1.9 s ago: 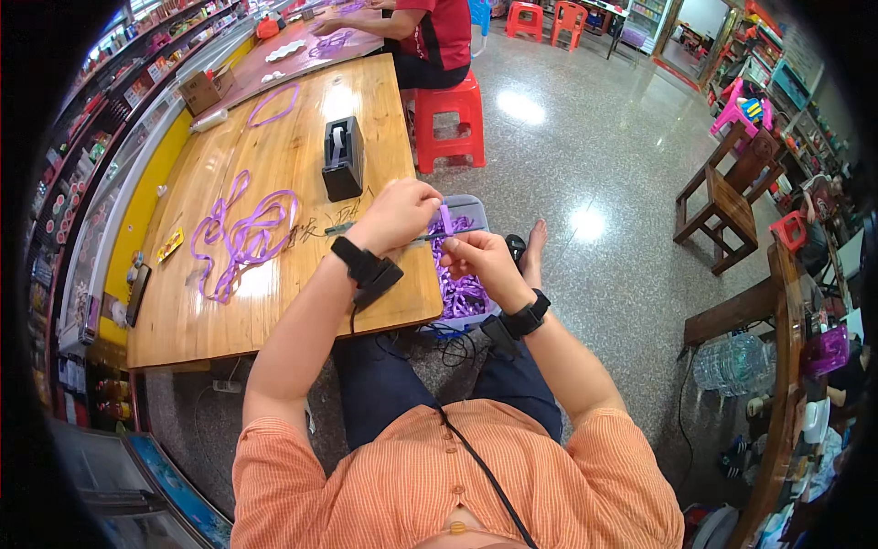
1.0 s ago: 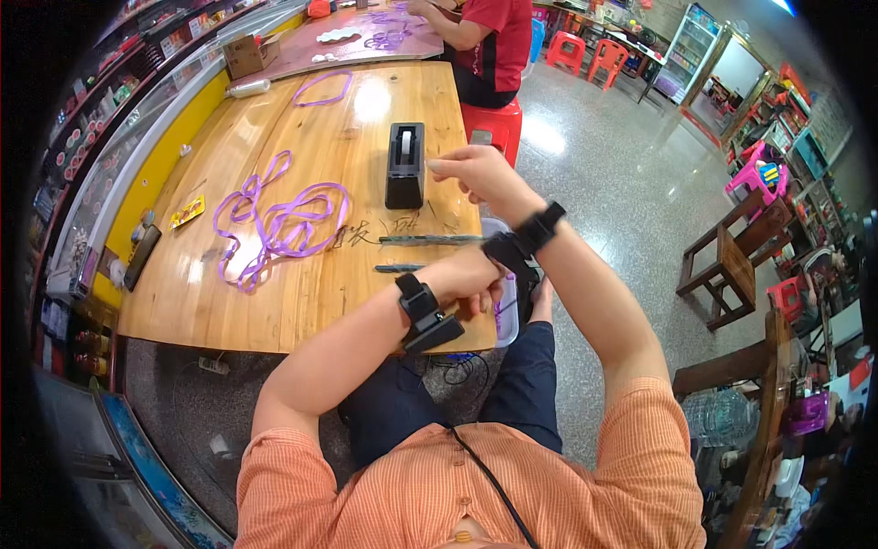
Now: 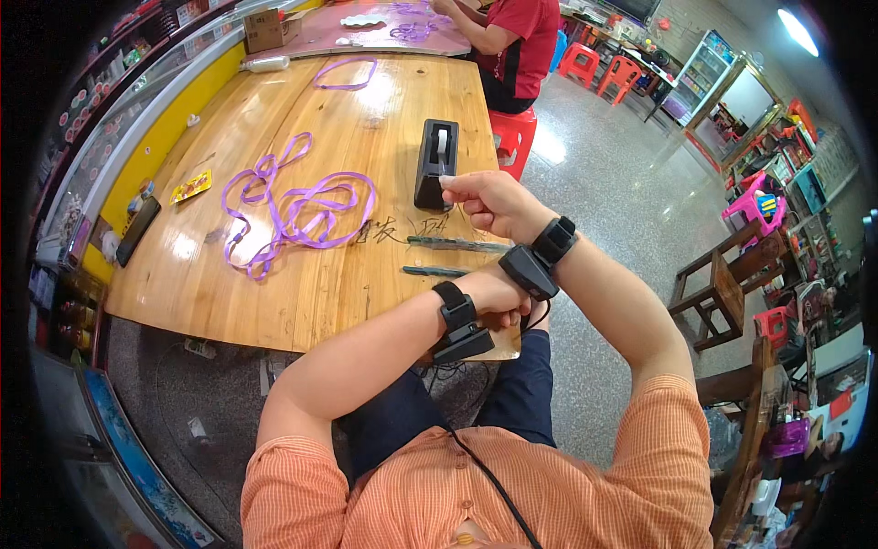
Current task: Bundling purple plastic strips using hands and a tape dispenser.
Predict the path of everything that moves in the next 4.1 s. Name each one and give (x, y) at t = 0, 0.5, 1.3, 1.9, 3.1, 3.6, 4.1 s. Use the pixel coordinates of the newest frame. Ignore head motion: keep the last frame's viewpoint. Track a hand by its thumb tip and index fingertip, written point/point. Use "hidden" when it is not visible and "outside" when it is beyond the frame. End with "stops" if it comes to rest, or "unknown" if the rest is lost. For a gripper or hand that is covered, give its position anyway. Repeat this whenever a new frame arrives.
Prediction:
right hand: (446, 181)/(452, 192) (443, 188)/(448, 198) (441, 191)/(447, 197) (448, 215)/(455, 219) (538, 260)/(542, 249) (521, 273)/(511, 262) (549, 258)/(527, 260)

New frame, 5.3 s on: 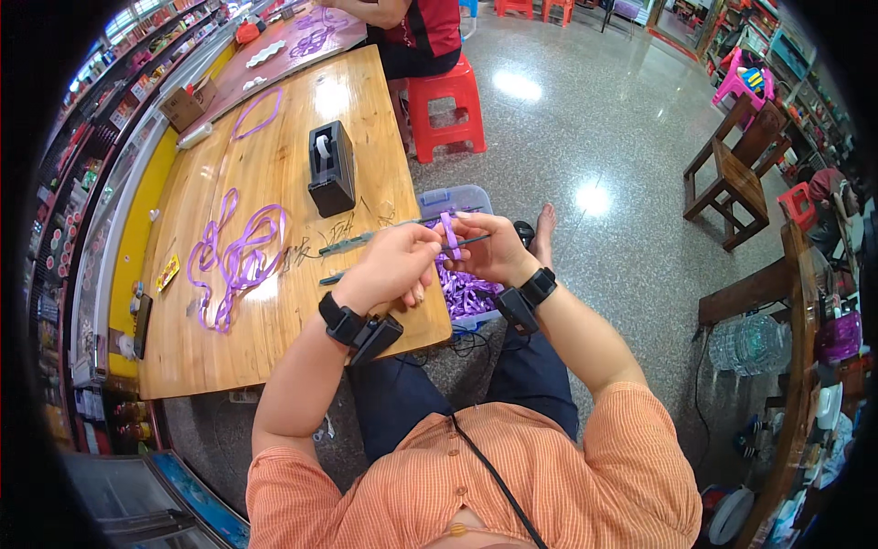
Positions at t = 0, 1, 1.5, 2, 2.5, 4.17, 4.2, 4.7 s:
purple plastic strip: (258, 244) (258, 244) (250, 228) (295, 284) (357, 283) (357, 371) (353, 375) (543, 312)
purple plastic strip: (243, 261) (243, 261) (222, 263) (247, 281) (285, 256) (268, 211) (254, 213) (245, 282)
left hand: (437, 246)/(441, 251) (430, 219)/(442, 218) (277, 243)/(273, 246) (395, 308)/(393, 298) (306, 301)/(299, 278) (256, 182)/(266, 168) (219, 185)/(230, 170) (232, 253)/(234, 242)
right hand: (464, 212)/(440, 228) (467, 217)/(455, 219) (475, 251)/(485, 233) (426, 308)/(408, 256) (411, 277)/(390, 283) (399, 334)/(393, 324) (399, 334)/(392, 324) (559, 242)/(545, 236)

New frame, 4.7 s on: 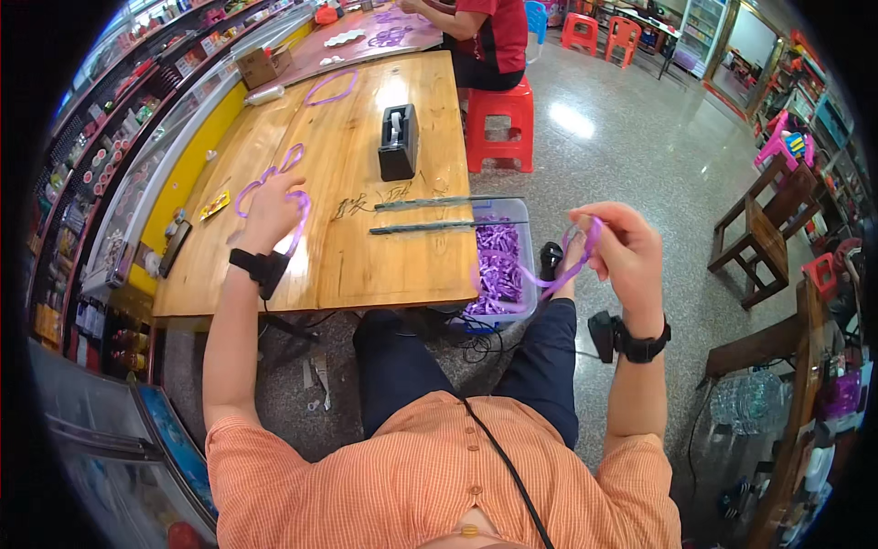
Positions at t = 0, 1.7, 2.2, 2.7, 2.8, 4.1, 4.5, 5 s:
purple plastic strip: (565, 274) (486, 205) (490, 241) (489, 271) (489, 276) (496, 298) (502, 186) (490, 186)
left hand: (295, 189)/(298, 181) (477, 203)/(486, 194) (476, 209)/(489, 198) (474, 207)/(490, 195) (473, 208)/(487, 196) (504, 368)/(501, 374) (467, 217)/(470, 180) (484, 176)/(479, 177)
right hand: (586, 223)/(575, 217) (487, 209)/(481, 206) (487, 272)/(487, 280) (482, 332)/(482, 339) (481, 339)/(481, 345) (507, 324)/(499, 309) (519, 164)/(506, 152) (492, 164)/(489, 160)

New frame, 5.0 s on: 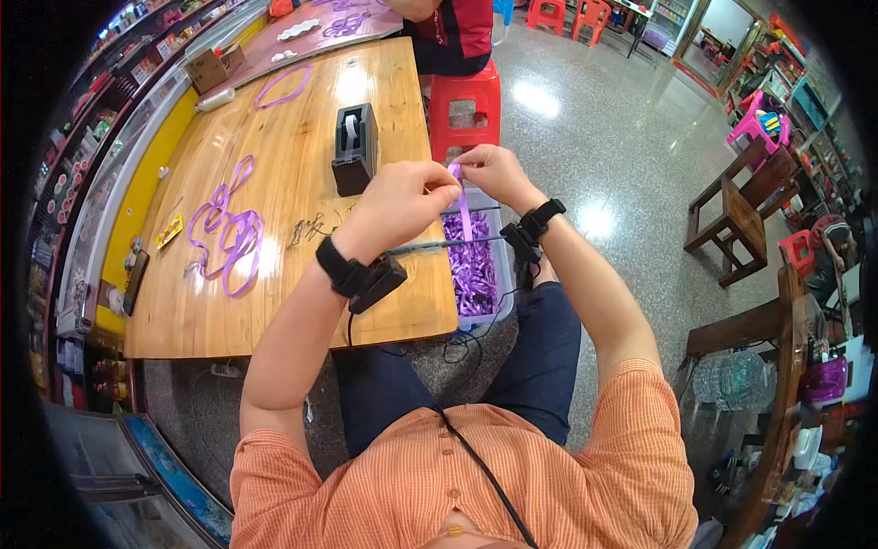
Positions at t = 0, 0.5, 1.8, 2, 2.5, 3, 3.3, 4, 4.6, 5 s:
purple plastic strip: (462, 203) (466, 230) (468, 271) (473, 271) (469, 199) (467, 206) (471, 225) stops
left hand: (455, 191)/(449, 190) (462, 207)/(461, 206) (458, 207)/(460, 204) (459, 207)/(461, 205) (446, 193)/(451, 191) (454, 198)/(452, 194) (467, 216)/(466, 212) (464, 208)/(463, 207) stops
right hand: (462, 167)/(458, 163) (475, 251)/(466, 257) (490, 331)/(470, 331) (495, 340)/(477, 331) (468, 182)/(467, 157) (460, 185)/(461, 171) (479, 204)/(468, 198) (471, 248)/(462, 251) (460, 241)/(457, 241) (459, 242)/(461, 225)

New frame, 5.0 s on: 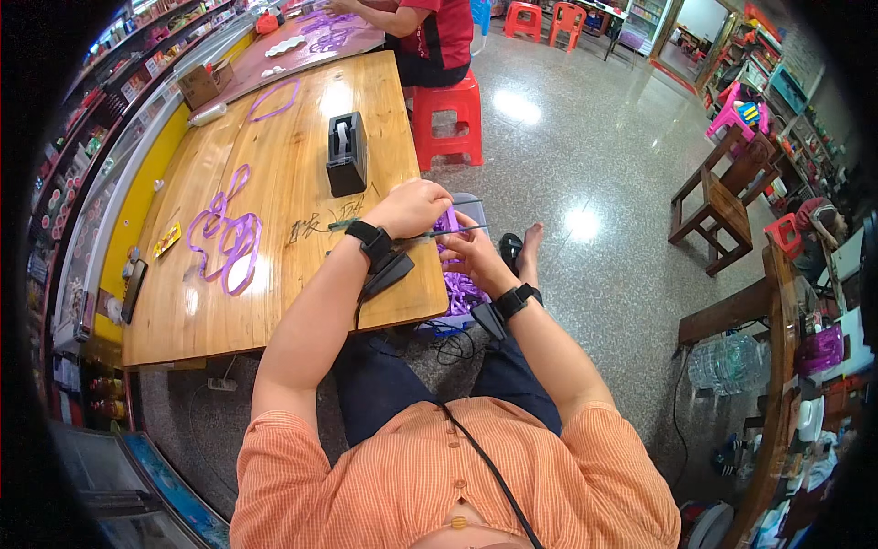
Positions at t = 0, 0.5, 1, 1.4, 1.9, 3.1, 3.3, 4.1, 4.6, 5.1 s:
left hand: (445, 202)/(445, 203) (446, 204)/(446, 204) (441, 216)/(430, 231) (446, 222)/(446, 245) (456, 231)/(454, 250) (461, 238)/(458, 260) (456, 241)/(457, 254) (450, 241)/(450, 250) stops
right hand: (445, 236)/(446, 222) (453, 238)/(445, 242) (458, 236)/(452, 244) (459, 236)/(453, 244) (390, 163)/(395, 173) (376, 170)/(385, 177) (433, 189)/(442, 195) (460, 212)/(464, 203) (455, 220)/(445, 221) (474, 209)/(452, 218)

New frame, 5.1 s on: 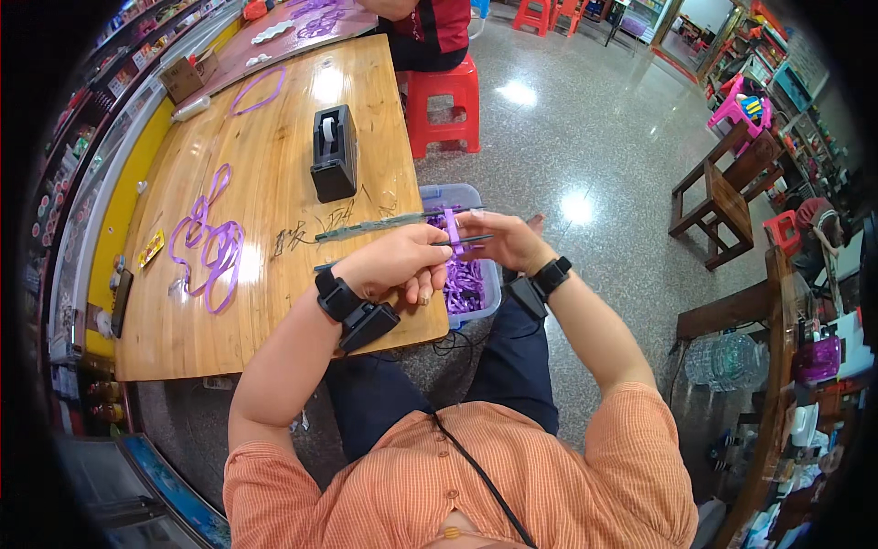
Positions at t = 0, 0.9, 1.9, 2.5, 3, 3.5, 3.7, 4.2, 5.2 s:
purple plastic strip: (453, 232) (454, 232) (454, 232) (505, 225) hidden hidden hidden hidden hidden
purple plastic strip: (210, 198) (210, 198) (210, 198) (210, 198) (210, 197) (434, 243) (567, 226) (500, 233) (452, 272)
left hand: (447, 253)/(453, 256) (448, 251)/(451, 263) (451, 252)/(458, 257) (381, 224)/(390, 217) (204, 209)/(200, 211) (451, 220)/(449, 227) (530, 272)/(525, 271) (463, 242)/(462, 237) (444, 222)/(450, 206)
right hand: (477, 214)/(452, 222) (462, 221)/(445, 225) (462, 222)/(444, 226) (509, 211)/(499, 216) (478, 245)/(481, 235) (456, 225)/(447, 195) (597, 202)/(586, 178) (503, 212)/(496, 201) (447, 301)/(448, 313)

